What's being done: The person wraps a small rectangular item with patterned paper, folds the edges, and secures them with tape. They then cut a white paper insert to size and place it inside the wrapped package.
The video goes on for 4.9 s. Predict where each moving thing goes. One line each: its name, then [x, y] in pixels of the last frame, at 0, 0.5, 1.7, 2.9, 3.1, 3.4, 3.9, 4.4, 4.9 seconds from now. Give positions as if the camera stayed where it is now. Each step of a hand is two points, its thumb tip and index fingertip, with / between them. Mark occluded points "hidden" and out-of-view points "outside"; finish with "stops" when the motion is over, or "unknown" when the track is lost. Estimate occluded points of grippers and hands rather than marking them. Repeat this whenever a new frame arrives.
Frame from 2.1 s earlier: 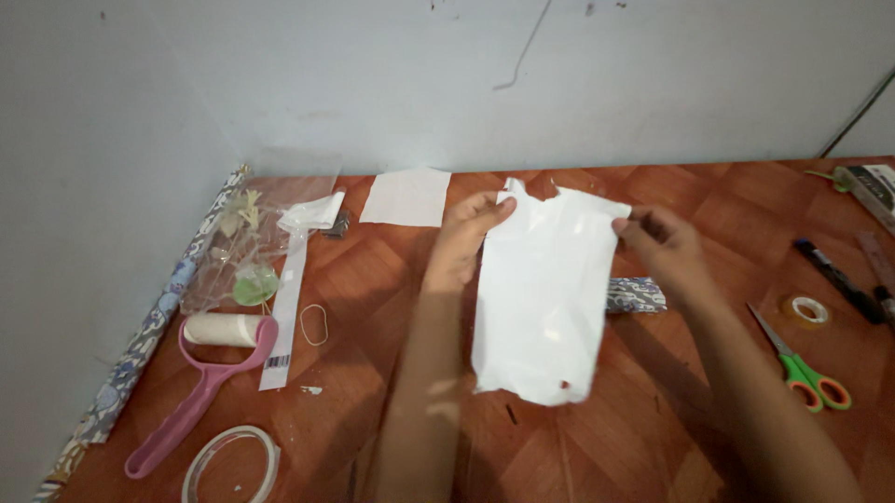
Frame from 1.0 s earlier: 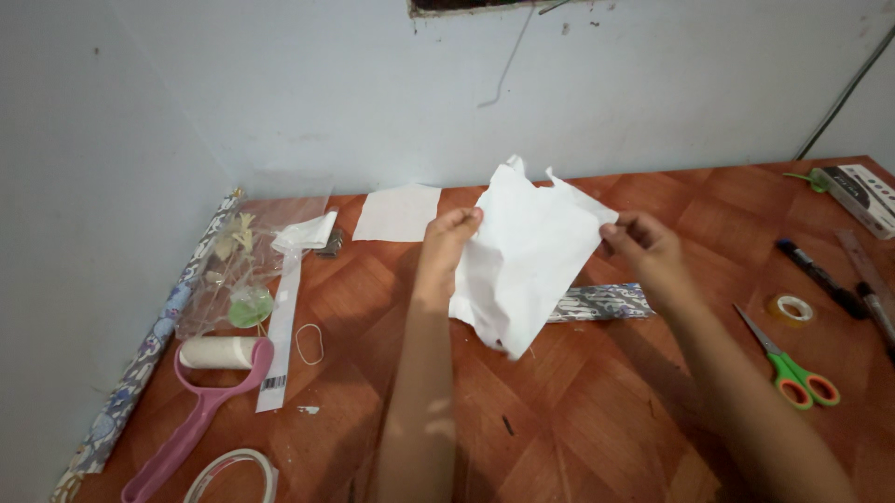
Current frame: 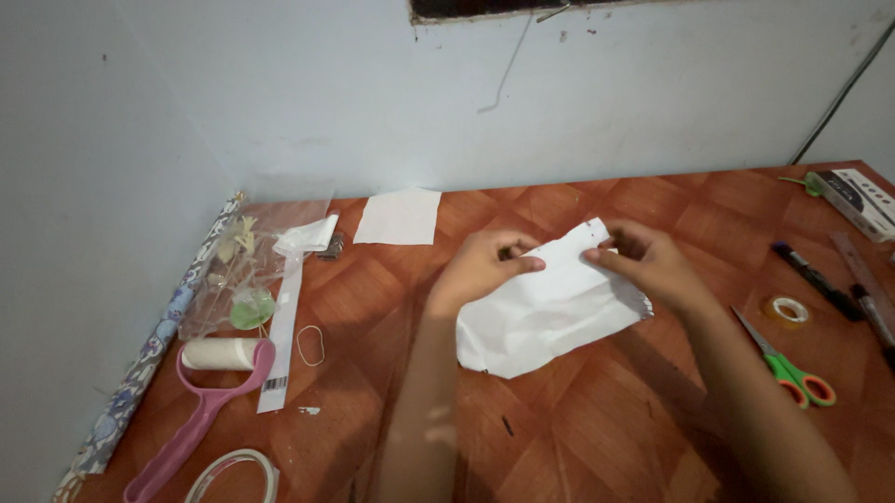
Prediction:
torn white-backed wrapping paper sheet: [551, 307] [555, 247] [571, 241] [613, 318] [618, 321] [615, 343] [590, 329] [595, 331] [595, 323]
green and orange scissors: [780, 366] [780, 366] [780, 366] [780, 366] [780, 366] [780, 366] [805, 366] [797, 369] [825, 381]
left hand: [545, 264]/[540, 251] [459, 204]/[450, 197] [486, 211]/[494, 213] [633, 261]/[653, 238] [670, 265]/[689, 238] [700, 329]/[697, 300] [690, 361]/[667, 336] [710, 388]/[698, 374] [732, 350]/[715, 341]
right hand: [588, 254]/[587, 236] [626, 220]/[627, 212] [649, 215]/[647, 209] [725, 280]/[730, 266] [727, 313]/[732, 304] [759, 358]/[769, 358] [793, 385]/[828, 391] [795, 383]/[804, 367] [813, 407]/[828, 387]

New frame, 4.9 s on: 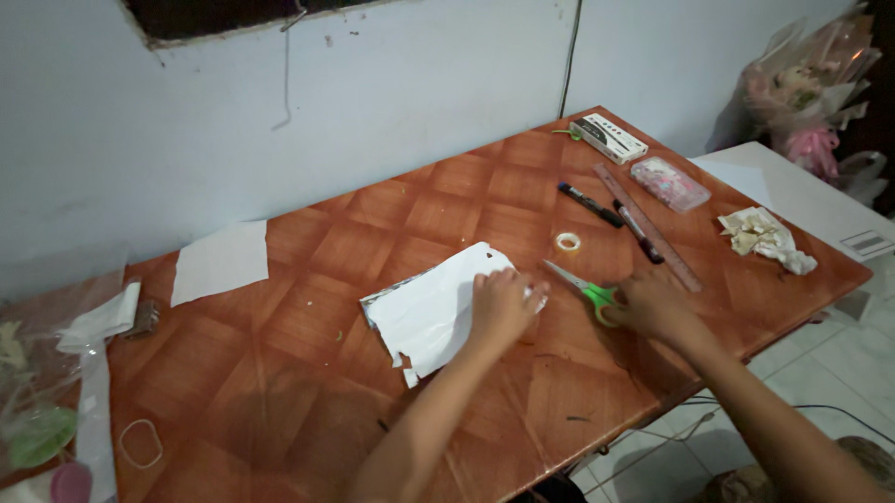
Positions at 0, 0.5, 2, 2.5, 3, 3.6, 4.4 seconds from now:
green and orange scissors: [593, 292] [595, 284] [579, 305] [577, 331] [557, 314] stops
small yellowish tape roll: [566, 243] [559, 250] [537, 217] stops
left hand: [541, 291]/[529, 289] [544, 255]/[562, 250] [535, 314]/[520, 298] [526, 306]/[525, 311] stops
right hand: [603, 312]/[608, 294] [601, 315]/[607, 299] [596, 317]/[581, 330] [598, 340]/[605, 372] [579, 325]/[582, 355] stops

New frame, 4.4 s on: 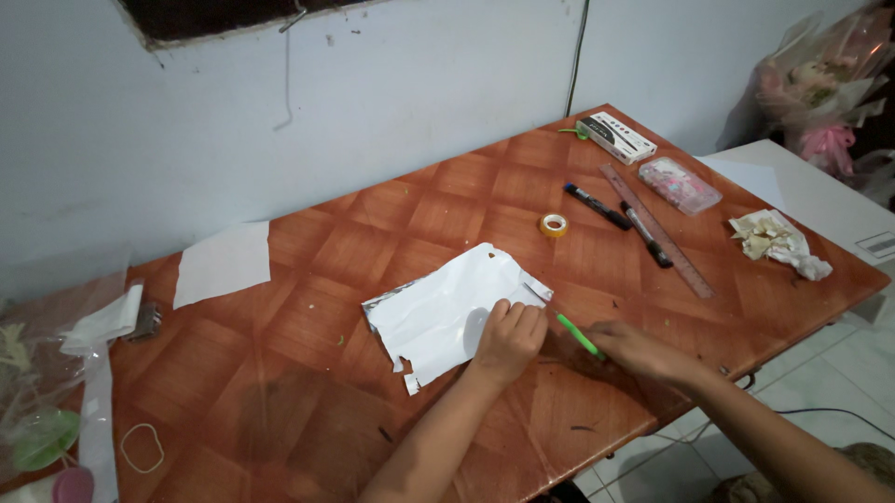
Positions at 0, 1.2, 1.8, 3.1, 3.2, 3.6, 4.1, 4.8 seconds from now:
torn white-backed wrapping paper sheet: [447, 312] [445, 312] [439, 297] [502, 276] [503, 272] [513, 263] stops
green and orange scissors: [569, 327] [560, 322] [606, 299] [557, 332] [560, 331] [572, 356] [558, 351] [558, 354]
left hand: [535, 316]/[535, 322] [538, 321]/[536, 326] [507, 329]/[516, 325] [491, 341]/[489, 327] [494, 332]/[497, 326] [510, 321]/[509, 323] stops
right hand: [586, 337]/[589, 357] [578, 333]/[573, 344] [613, 318]/[628, 323] [567, 332]/[569, 363] [576, 332]/[568, 360] [585, 352]/[584, 391] [570, 349]/[566, 387] [571, 359]/[572, 392]

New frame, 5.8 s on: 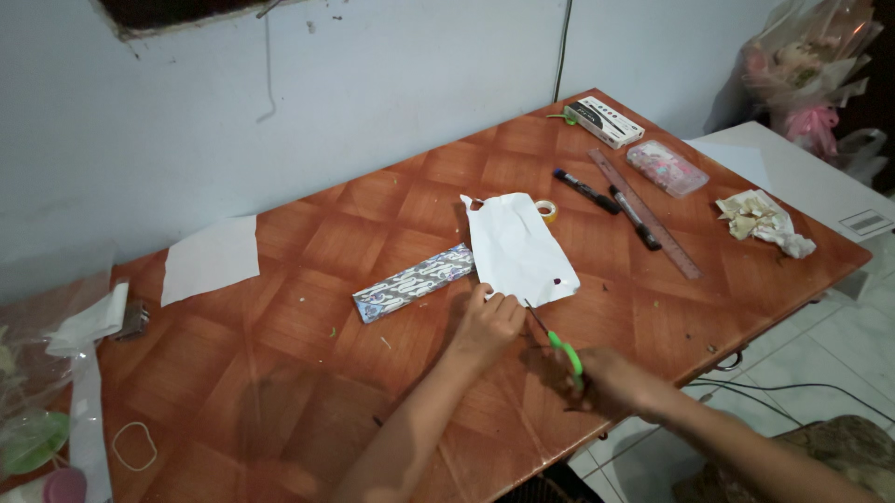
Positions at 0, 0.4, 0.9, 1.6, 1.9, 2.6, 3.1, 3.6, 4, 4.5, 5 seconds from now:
torn white-backed wrapping paper sheet: [519, 251] [518, 253] [518, 253] [510, 270] stops
box wrapped in blue patterned paper: [415, 282] [415, 282] [415, 282] [415, 282] [415, 282] [413, 288] [402, 257] [408, 239] [402, 231] [392, 232] [393, 241]
green and orange scissors: [558, 344] [584, 345] [598, 268] stops
small patterned paper strip: hidden hidden [505, 292] [483, 263] [466, 249] [480, 227] [477, 204] [430, 183] [425, 210] stops
left hand: [512, 314]/[515, 316] [510, 313]/[512, 314] [512, 295]/[506, 288] [488, 266]/[488, 264] [465, 253]/[460, 245] [464, 293]/[437, 263] [448, 258]/[414, 224] [437, 242]/[389, 225] [441, 232]/[405, 218] [410, 213]/[411, 202] [406, 213]/[399, 213]
right hand: [569, 354]/[568, 383] [598, 354]/[592, 362] [605, 285]/[629, 283] [522, 244]/[522, 241] [469, 244]/[465, 237] [491, 217]/[489, 212] [494, 204]/[490, 195] [453, 180]/[451, 170] [436, 209]/[432, 200] [431, 206]/[427, 195] [430, 202]/[427, 191]

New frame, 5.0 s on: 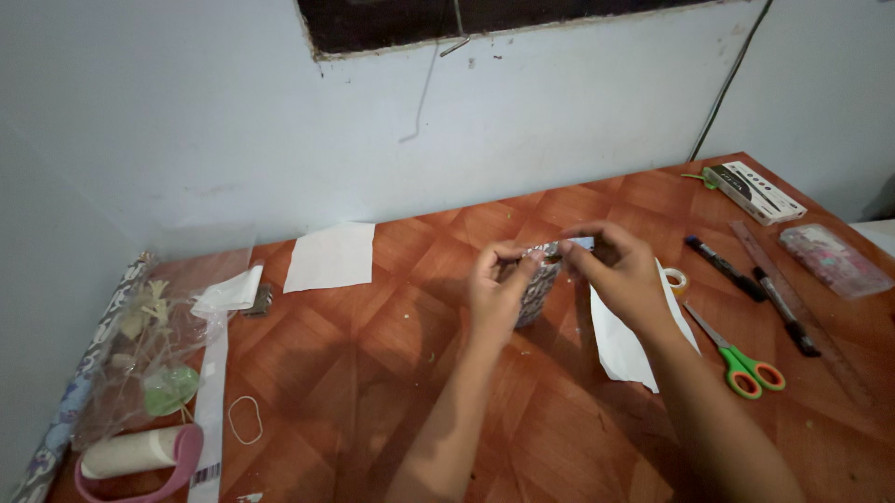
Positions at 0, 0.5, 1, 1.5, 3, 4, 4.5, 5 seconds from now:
box wrapped in blue patterned paper: [536, 289] [535, 291] [535, 293] [540, 285] [551, 279] stops
small patterned paper strip: [558, 249] [551, 251] [551, 256] [557, 252] [570, 262] [569, 273] stops
left hand: [535, 256]/[526, 254] [528, 256]/[521, 251] [532, 256]/[523, 248] [558, 273]/[538, 248] [572, 276]/[563, 254] [581, 291]/[573, 249] [579, 288]/[571, 249] [564, 289]/[548, 262]
right hand: [565, 250]/[563, 237] [554, 252]/[557, 238] [558, 257]/[557, 245] [581, 255]/[577, 246] [580, 272]/[576, 252] [581, 281]/[570, 264] [577, 289]/[565, 269] [569, 297]/[560, 271]

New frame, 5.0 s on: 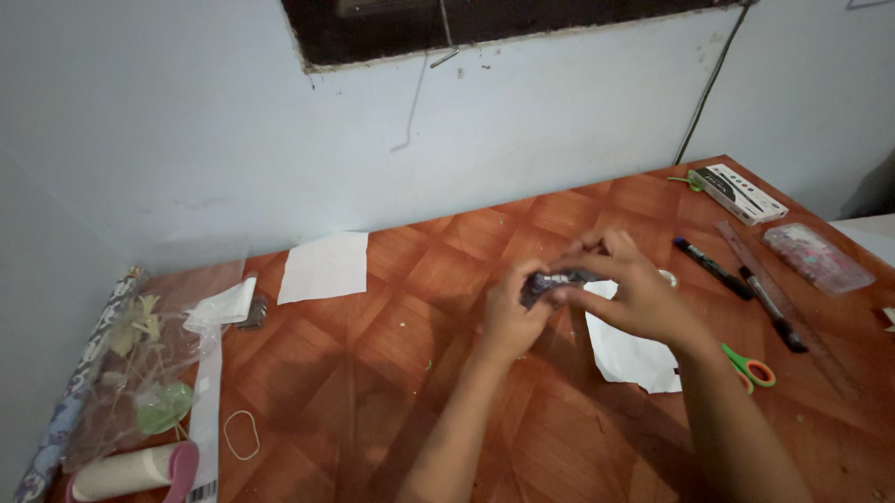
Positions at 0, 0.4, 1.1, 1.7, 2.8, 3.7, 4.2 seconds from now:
box wrapped in blue patterned paper: [544, 289] [551, 294] [551, 300] [554, 305] [557, 305] [552, 290] [555, 302]
small patterned paper strip: [562, 278] [572, 274] [568, 285] [575, 278] [581, 274] [578, 272] [580, 265]
left hand: [558, 290]/[542, 264] [564, 292]/[557, 275] [571, 294]/[562, 273] [570, 295]/[564, 279] [571, 294]/[571, 276] [567, 293]/[574, 272] [567, 294]/[565, 275]
right hand: [563, 298]/[554, 273] [614, 243]/[566, 244] [578, 276]/[579, 252] [595, 267]/[594, 254] [588, 274]/[594, 253] [586, 261]/[592, 246] [582, 271]/[586, 247]

